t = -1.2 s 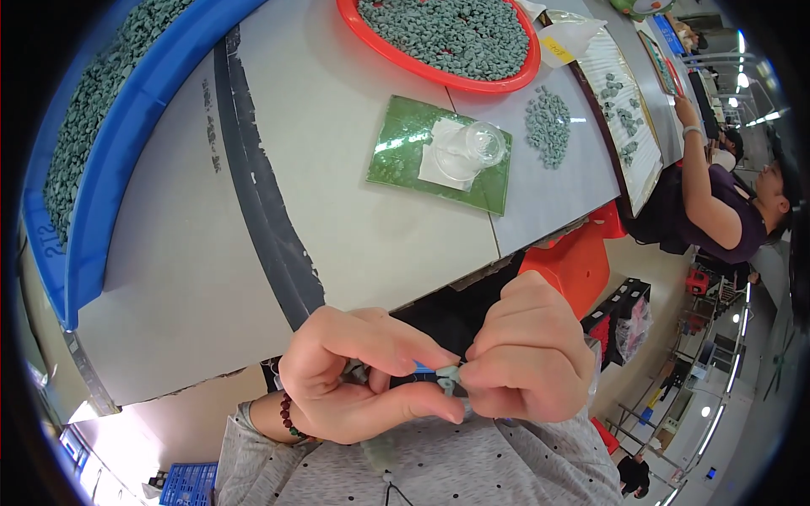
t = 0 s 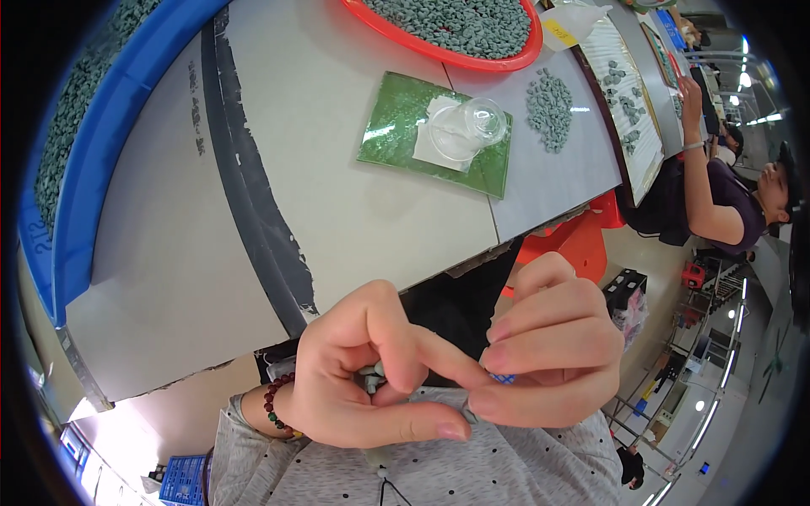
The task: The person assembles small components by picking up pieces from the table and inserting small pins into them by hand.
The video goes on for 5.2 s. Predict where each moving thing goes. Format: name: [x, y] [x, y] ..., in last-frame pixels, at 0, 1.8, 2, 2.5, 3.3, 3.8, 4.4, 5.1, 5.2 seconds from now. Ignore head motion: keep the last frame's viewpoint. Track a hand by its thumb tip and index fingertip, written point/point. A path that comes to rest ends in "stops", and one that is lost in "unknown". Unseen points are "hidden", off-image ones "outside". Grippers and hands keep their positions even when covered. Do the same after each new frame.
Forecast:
small grey-green plastic component: hidden [459, 390] [473, 391] [644, 181] hidden hidden hidden hidden hidden
tiny grey-green pin: hidden hidden hidden hidden hidden hidden [469, 372] [516, 135] [514, 133]
handful of small grey-green parts: [372, 377] hidden hidden [394, 323] [420, 346] hidden hidden hidden hidden
left hand: [454, 425]/[400, 372] [439, 393]/[469, 370] [445, 397]/[475, 368] [401, 346]/[429, 317] [415, 336]/[431, 358] [440, 349]/[450, 336] [452, 370]/[450, 366] [418, 345]/[441, 350] [414, 341]/[439, 345]
right hand: [462, 381]/[480, 396] [465, 371]/[474, 372] [466, 372]/[482, 371] [631, 188]/[647, 172] [574, 155]/[575, 146] [548, 263]/[558, 257] [475, 357]/[485, 354] [537, 138]/[545, 132] [527, 141]/[539, 129]

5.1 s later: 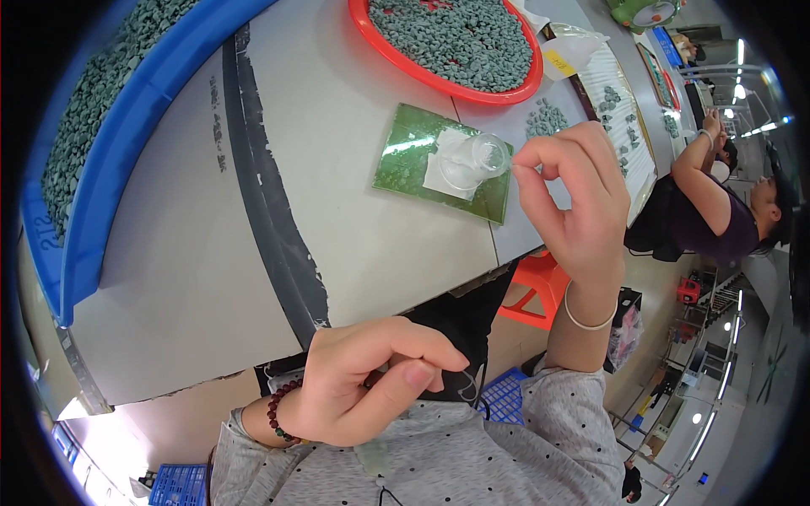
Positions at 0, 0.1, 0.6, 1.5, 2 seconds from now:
small grey-green plastic component: hidden hidden [420, 370] [440, 381] [448, 385]
tiny grey-green pin: [511, 166] [509, 164] [505, 230] [481, 381] [459, 389]
left hand: [420, 360]/[440, 365] [417, 357]/[439, 361] [417, 380]/[411, 352] [433, 410]/[413, 369] [440, 415]/[424, 377]
right hand: [531, 167]/[538, 162] [522, 170]/[533, 160] [522, 180]/[524, 167] [469, 369]/[483, 362] [449, 380]/[469, 374]

